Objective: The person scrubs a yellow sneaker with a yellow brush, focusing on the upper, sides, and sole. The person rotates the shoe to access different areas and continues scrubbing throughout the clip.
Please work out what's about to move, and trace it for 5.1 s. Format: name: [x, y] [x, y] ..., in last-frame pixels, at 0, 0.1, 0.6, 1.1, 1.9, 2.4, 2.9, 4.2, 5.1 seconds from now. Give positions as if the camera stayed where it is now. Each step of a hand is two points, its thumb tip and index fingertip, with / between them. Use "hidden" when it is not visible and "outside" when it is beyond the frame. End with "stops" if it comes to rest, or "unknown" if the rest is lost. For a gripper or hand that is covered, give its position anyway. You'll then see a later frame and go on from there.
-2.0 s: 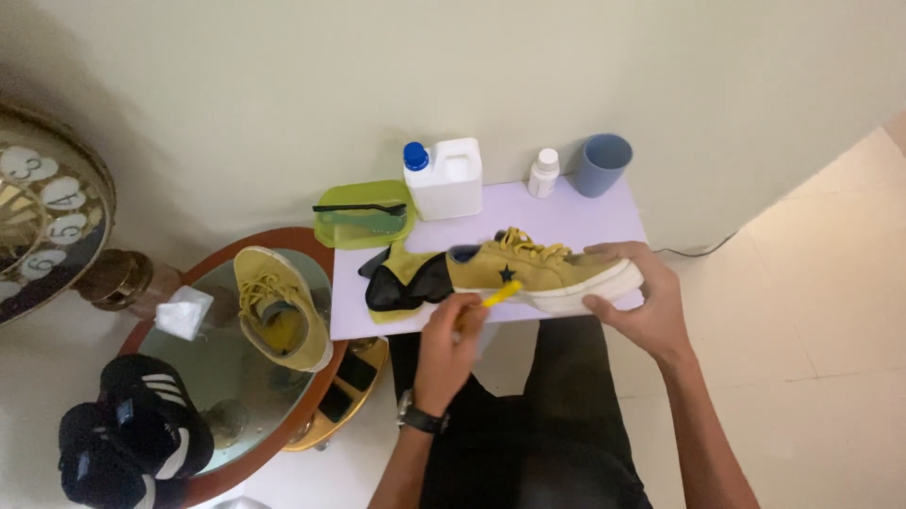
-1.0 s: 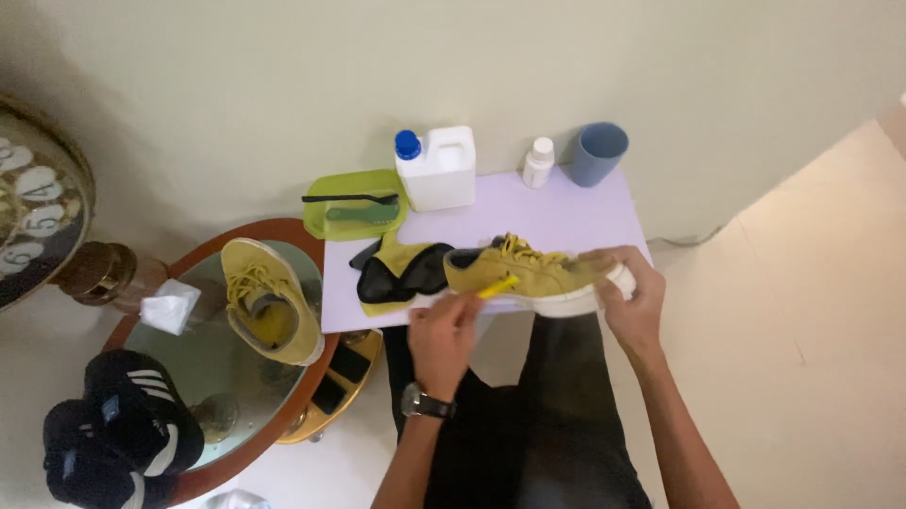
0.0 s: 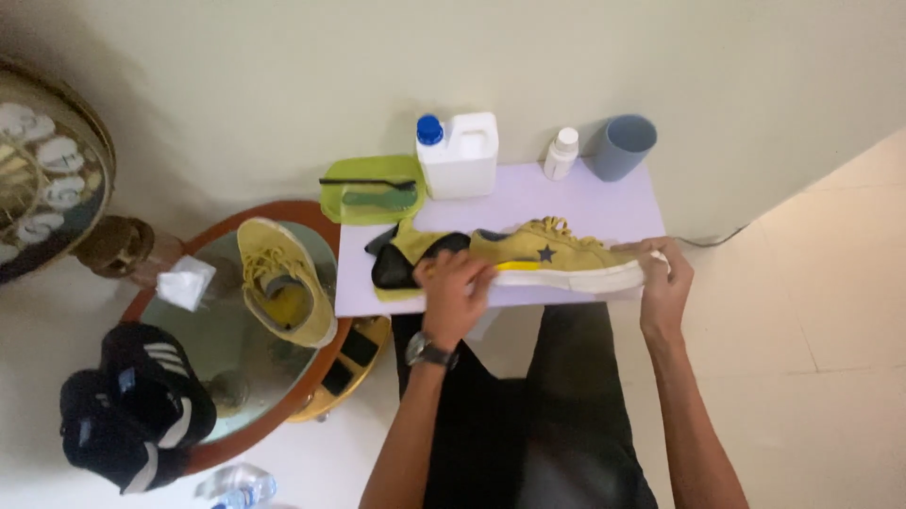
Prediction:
yellow sneaker with black star: [561, 260] [559, 258] [557, 259] [546, 253] [547, 265] [547, 259] [544, 255] [545, 240] [520, 253]
yellow brush: [498, 267] [483, 262] [459, 260] [421, 246] [440, 248] [467, 240] [491, 237] [514, 257] [519, 272]
left hand: [496, 270]/[492, 272] [481, 262]/[479, 267] [457, 263]/[454, 267] [415, 247]/[413, 255] [432, 249]/[435, 256] [464, 251]/[463, 254] [485, 233]/[486, 248] [509, 252]/[499, 278] [530, 274]/[522, 274]
right hand: [642, 254]/[629, 251] [649, 257]/[637, 254] [639, 257]/[625, 255] [625, 246]/[619, 243] [651, 255]/[627, 258] [651, 259]/[625, 261] [647, 250]/[622, 257] [635, 233]/[635, 218] [588, 256]/[575, 234]

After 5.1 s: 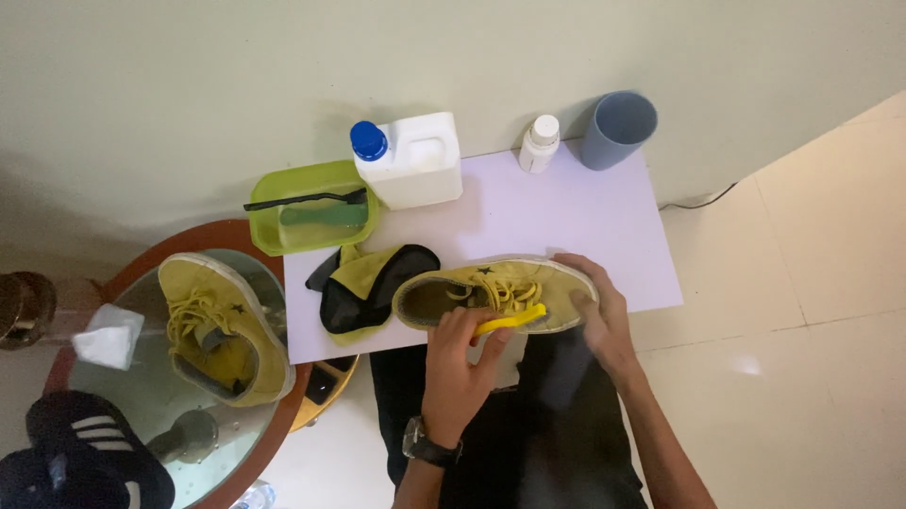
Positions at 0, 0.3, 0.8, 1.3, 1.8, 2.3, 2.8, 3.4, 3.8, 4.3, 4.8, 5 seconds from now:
yellow sneaker with black star: [495, 296] [499, 295] [498, 297] [508, 325] [495, 296] [490, 274] [486, 252] [482, 246] [482, 241] [481, 261] [481, 253] [478, 251]
yellow brush: [495, 325] [437, 310] [456, 293] [469, 303] [472, 265] [450, 275] [467, 309] [461, 319] [462, 314] [426, 305] stops
left hand: [508, 333]/[500, 323] [477, 325]/[453, 302] [487, 306]/[470, 275] [475, 315]/[478, 279] [477, 280]/[473, 246] [450, 294]/[452, 257] [453, 353]/[456, 312] [441, 353]/[454, 316] [441, 344]/[459, 314] [467, 333]/[416, 287] [463, 328]/[411, 290] [464, 329]/[410, 296]
right hand: [577, 291]/[559, 260] [605, 280]/[567, 265] [586, 294]/[561, 267] [507, 318]/[484, 260] [502, 279]/[505, 273] [506, 240]/[495, 239] [466, 248]/[489, 206] [486, 237]/[486, 215] [467, 223]/[487, 214] [447, 270]/[464, 257] [468, 266]/[485, 250] [451, 276]/[473, 254]

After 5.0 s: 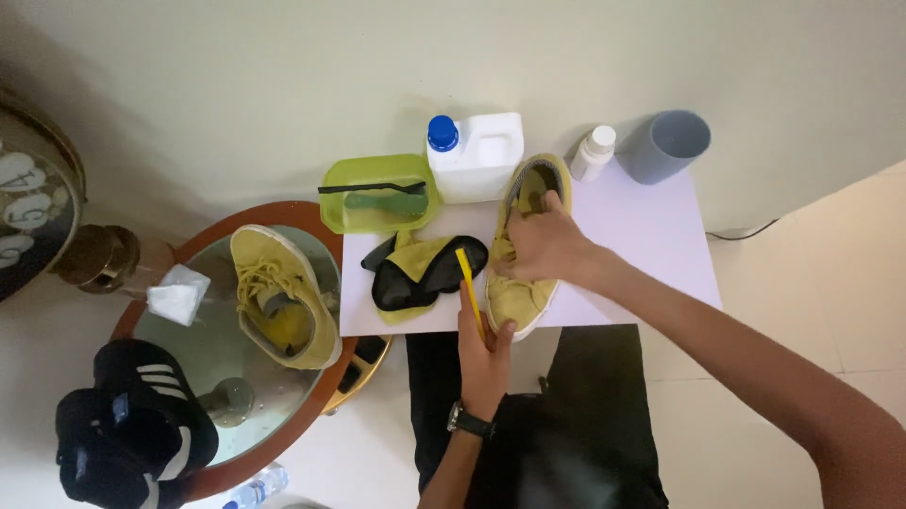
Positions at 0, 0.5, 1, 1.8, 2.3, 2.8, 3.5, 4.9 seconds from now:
yellow sneaker with black star: [528, 246] [531, 243] [530, 239] [529, 244] [499, 203] [496, 210] stops
yellow brush: [470, 290] [471, 287] [470, 287] [499, 306] [485, 306] [483, 310] [476, 328] [503, 309]
left hand: [510, 315]/[460, 282] [512, 313]/[460, 280] [514, 312]/[459, 278] [479, 336]/[491, 303] [474, 340]/[476, 307] [475, 346]/[472, 315] [473, 359]/[465, 333] [502, 337]/[512, 331]
right hand: [500, 267]/[521, 249] [510, 229]/[520, 233] [508, 228]/[522, 235] [506, 217]/[521, 227] [469, 222]/[487, 225] [494, 276]/[569, 207] [504, 263]/[515, 235] [519, 268]/[518, 237]

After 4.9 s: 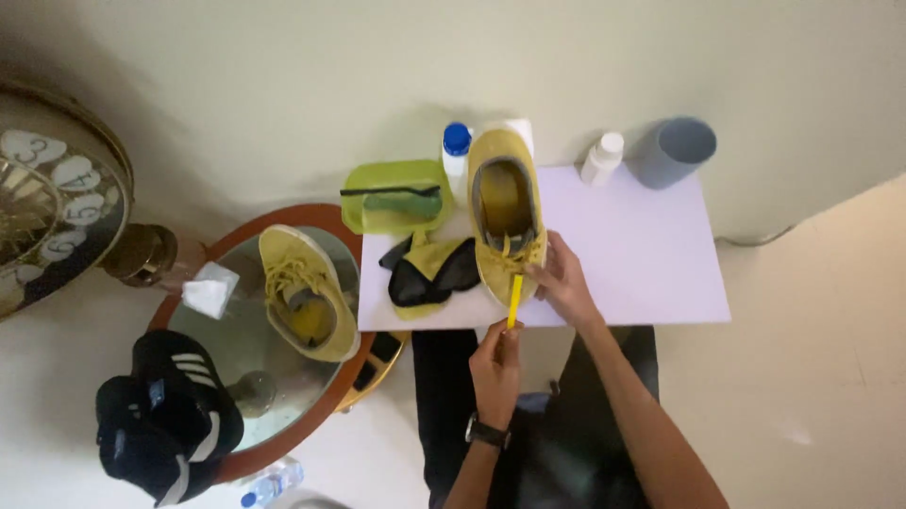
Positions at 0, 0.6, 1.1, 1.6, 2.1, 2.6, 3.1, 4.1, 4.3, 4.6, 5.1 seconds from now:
yellow brush: [514, 305] [506, 324] [520, 305] [512, 321] [504, 329] [522, 307] [501, 330] [497, 309] [497, 320] [499, 326] [490, 307]
left hand: [512, 332]/[522, 327] [501, 351]/[510, 345] [515, 324]/[518, 311] [504, 344]/[508, 331] [499, 353]/[500, 339] [516, 333]/[511, 319] [495, 356]/[495, 344] [493, 330]/[497, 319] [491, 341]/[498, 331] [489, 347]/[495, 339] [477, 322]/[479, 312]

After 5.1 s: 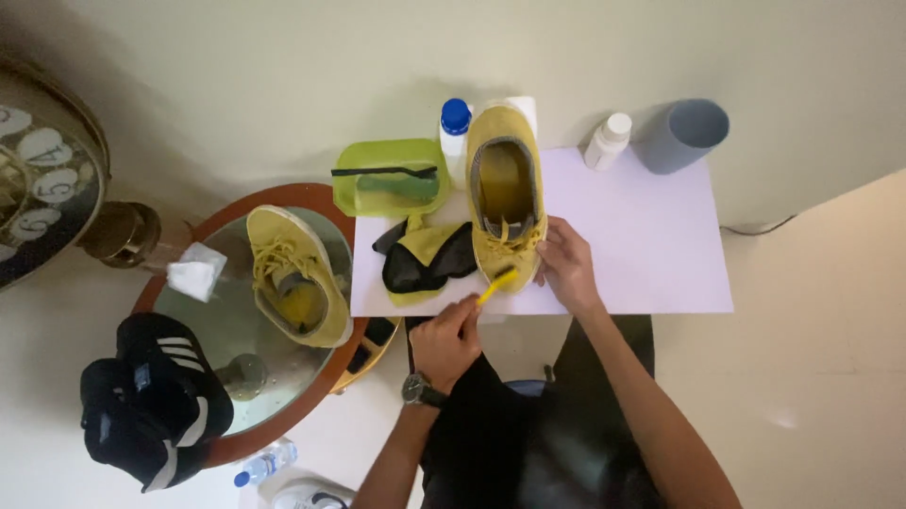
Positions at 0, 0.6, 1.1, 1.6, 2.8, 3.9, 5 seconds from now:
left hand: [475, 307]/[478, 297] [464, 306]/[477, 293] [468, 303]/[482, 292] [480, 309]/[494, 303] [466, 317]/[480, 311] [470, 303]/[474, 303] [477, 285]/[480, 321]

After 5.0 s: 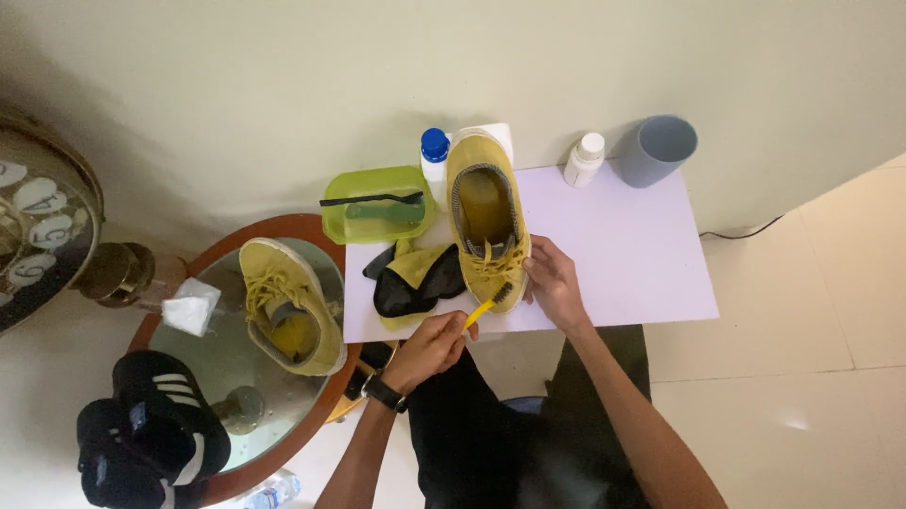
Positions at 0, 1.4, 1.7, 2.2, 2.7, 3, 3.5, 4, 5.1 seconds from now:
yellow brush: [483, 308] [495, 309] [487, 310] [491, 301] [492, 291] [475, 302] [471, 304] [472, 313] [481, 325]
left hand: [463, 309]/[469, 345] [478, 317]/[482, 319] [467, 324]/[474, 323] [472, 310]/[474, 312] [472, 293]/[455, 309] [450, 313]/[460, 315] [449, 321]/[460, 319] [451, 329]/[462, 322] [461, 334]/[473, 334]

